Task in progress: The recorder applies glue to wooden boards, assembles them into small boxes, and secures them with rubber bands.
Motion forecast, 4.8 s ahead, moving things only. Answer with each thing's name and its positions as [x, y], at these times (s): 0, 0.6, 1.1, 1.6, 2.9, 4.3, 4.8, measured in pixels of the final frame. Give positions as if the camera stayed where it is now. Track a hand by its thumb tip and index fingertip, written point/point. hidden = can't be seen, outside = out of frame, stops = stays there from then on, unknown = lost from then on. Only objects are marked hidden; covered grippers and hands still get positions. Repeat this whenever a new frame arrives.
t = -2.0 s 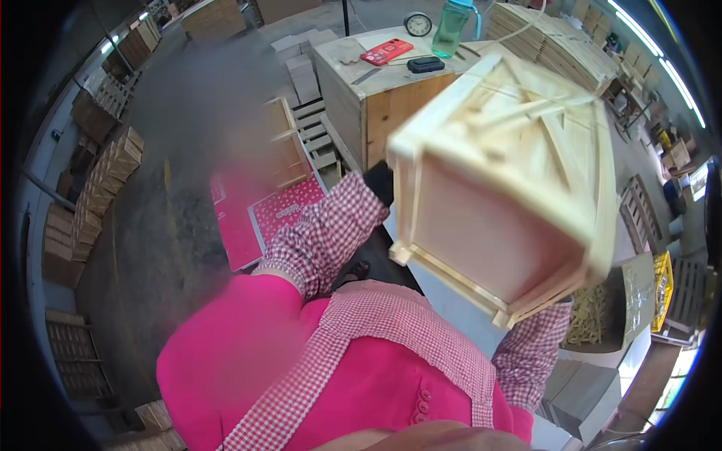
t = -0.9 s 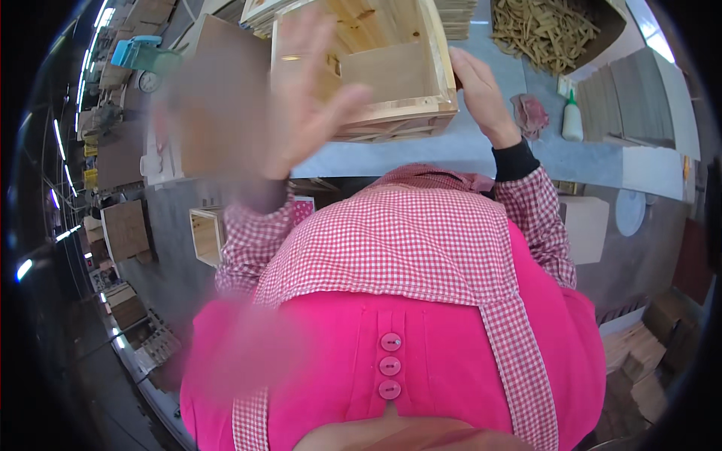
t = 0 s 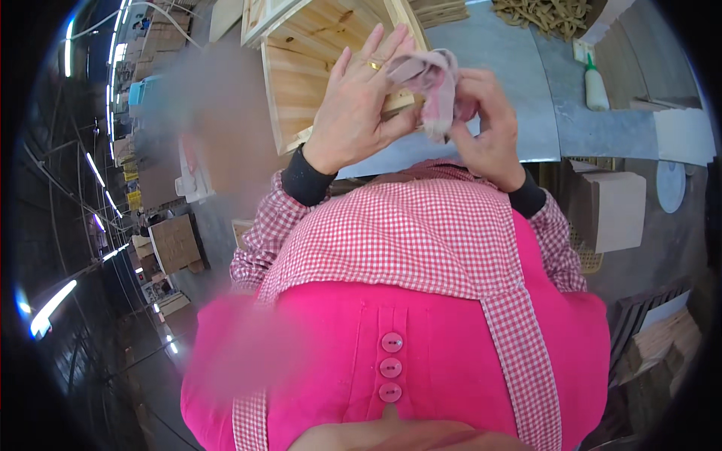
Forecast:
open wooden box: [333, 73] [348, 49] [339, 61] [343, 53] [387, 54] [363, 71] [359, 75]
pink rag: [431, 85] [529, 97] [536, 103] stops
left hand: [413, 112]/[415, 46] [418, 113]/[413, 43] [428, 108]/[415, 38] [417, 94]/[401, 32] outside [311, 19]/[308, 28] [307, 33]/[307, 42]
right hand: [442, 112]/[452, 86] [514, 92]/[523, 83] [432, 52]/[436, 67] outside/[412, 11] outside [300, 44]/[301, 23] [307, 36]/[304, 12]

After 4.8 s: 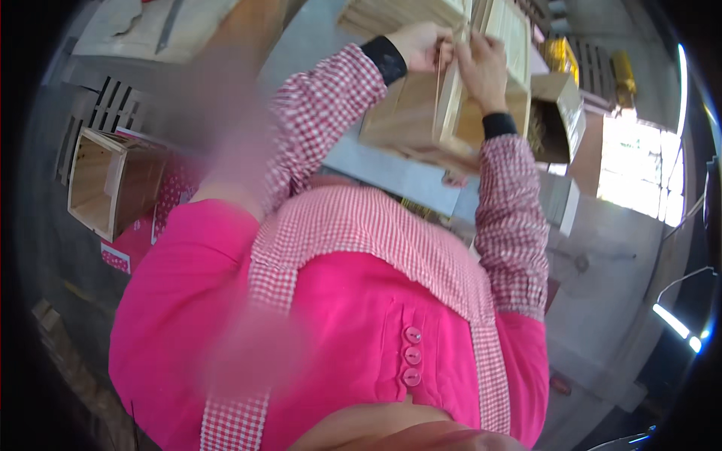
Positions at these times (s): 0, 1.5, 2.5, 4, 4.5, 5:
open wooden box: [446, 101] [472, 132] [474, 112] [187, 336] [118, 301] [120, 265]
left hand: [453, 37]/[452, 45] [462, 75]/[448, 47] [410, 24]/[408, 25] [205, 359]/[194, 348] [118, 280]/[117, 275] [144, 239]/[150, 233]
right hand: [458, 45]/[472, 31] [456, 149]/[443, 128] [503, 98]/[497, 88] [326, 168]/[308, 160] [290, 185]/[291, 186] [367, 231]/[369, 236]

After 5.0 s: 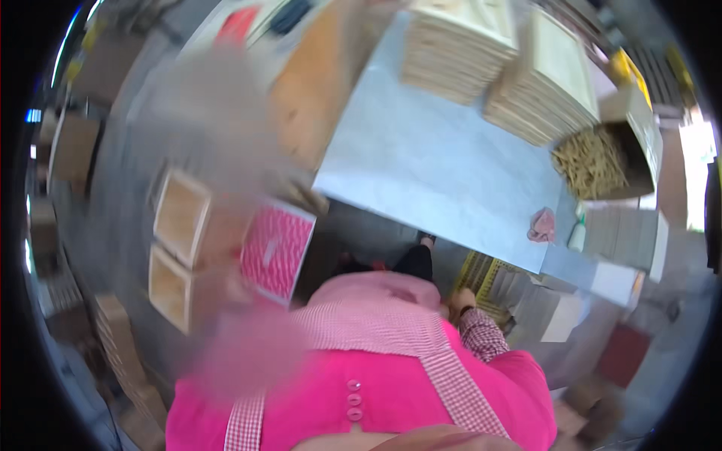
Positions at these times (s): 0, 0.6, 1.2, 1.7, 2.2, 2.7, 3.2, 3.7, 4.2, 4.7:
pink rag: [543, 225] [543, 225] [543, 225] [433, 160] hidden hidden hidden [552, 229] [553, 242] [553, 242]
plain grooved wooden board: hidden hidden hidden hidden [444, 165] [396, 215] [409, 219] [443, 209] [434, 209] [431, 201]
grooved wooden board with oval grain: hidden hidden hidden hidden hidden hidden hidden hidden [470, 233] [477, 213]
left hand: [226, 268]/[232, 264] [583, 116]/[605, 117] [577, 118]/[598, 106] unknown
right hand: [451, 289]/[453, 294] [403, 277]/[404, 275] [495, 275]/[495, 270] [426, 174]/[425, 163] [530, 166]/[533, 160] [435, 179]/[437, 168] [413, 212]/[412, 200] [545, 216]/[551, 207] [475, 160]/[483, 148] [570, 214]/[581, 217]

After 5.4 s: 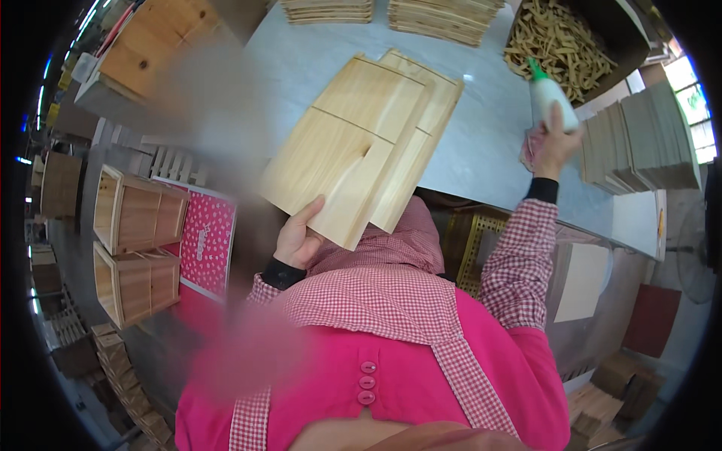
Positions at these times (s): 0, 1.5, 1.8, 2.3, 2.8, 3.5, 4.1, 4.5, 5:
white glue bottle with green nozzle: [552, 99] [422, 61] [404, 60] [464, 91] [371, 92] [491, 132] [483, 92] [464, 136] [444, 172]
plain grooved wooden board: [342, 149] [339, 152] [339, 153] [340, 154] [344, 151] [353, 143] [357, 138] [356, 129] [344, 123]
grooved wooden board with oval grain: [417, 152] [407, 171] [407, 169] [408, 165] [433, 97] [429, 146] [431, 144] [423, 157] [424, 129]
right hand: [553, 103]/[561, 110] [423, 52]/[440, 57] [405, 52]/[425, 50] [461, 85]/[477, 85] [371, 87]/[392, 78] [503, 128]/[503, 132] [495, 86]/[496, 97] [478, 128]/[479, 132] [452, 171]/[460, 162]

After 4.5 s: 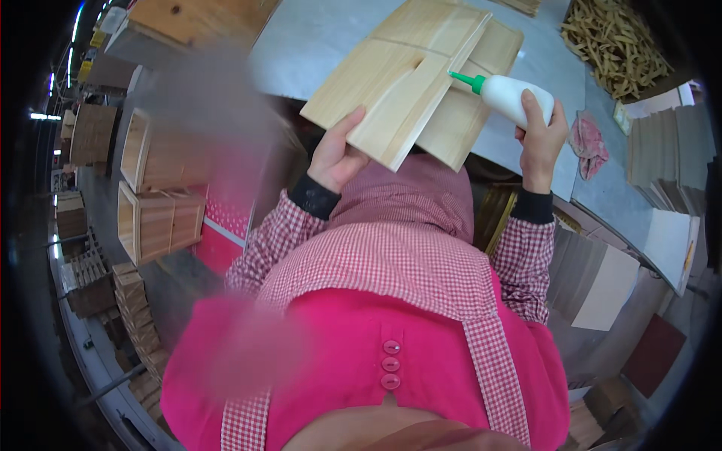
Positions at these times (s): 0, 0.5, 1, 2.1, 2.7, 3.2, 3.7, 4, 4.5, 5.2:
white glue bottle with green nozzle: [512, 99] [485, 133] [498, 107] [545, 124] [467, 41] [544, 103] [571, 70] [565, 49] [556, 79] [532, 146]
plain grooved wooden board: [397, 77] [382, 73] [385, 60] hidden hidden hidden hidden hidden hidden hidden
grooved wooden board with oval grain: [466, 113] [470, 85] [473, 75] [451, 68] [433, 82] [438, 79] [447, 65] [449, 62] [446, 61] [436, 65]
left hand: [360, 109]/[369, 103] [360, 89]/[370, 85] [358, 92]/[365, 81] outside [388, 122]/[403, 134] [414, 113]/[429, 123] [401, 101]/[424, 102] [399, 104]/[421, 104] [402, 98]/[422, 96] [408, 90]/[426, 88]
right hand: [527, 92]/[528, 97] [495, 129]/[505, 122] [503, 109]/[521, 100] [568, 130]/[562, 123] [474, 38]/[493, 31] [550, 99]/[566, 96] [584, 74]/[579, 79] [576, 47]/[578, 57] [567, 76]/[568, 82] [545, 144]/[557, 135]

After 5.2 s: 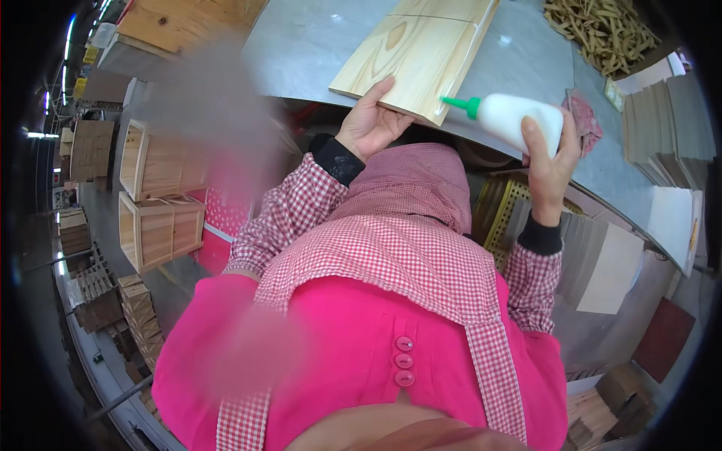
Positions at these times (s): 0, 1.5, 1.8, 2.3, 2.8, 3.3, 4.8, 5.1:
white glue bottle with green nozzle: [517, 122] [529, 83] [534, 76] [552, 73] [568, 66] [572, 59] outside [535, 18]
grooved wooden board with oval grain: [412, 51] [301, 52] stops
pair of knotty cross-braced wooden boards: hidden outside outside hidden [376, 1] [428, 72] [426, 77] [426, 69]
left hand: [389, 79]/[409, 76] outside outside unknown
right hand: [530, 118]/[542, 108] [549, 94]/[533, 95] [564, 88]/[543, 94] [594, 91]/[574, 93] [598, 84]/[572, 84] [596, 74]/[579, 65] outside [533, 13]/[549, 7]

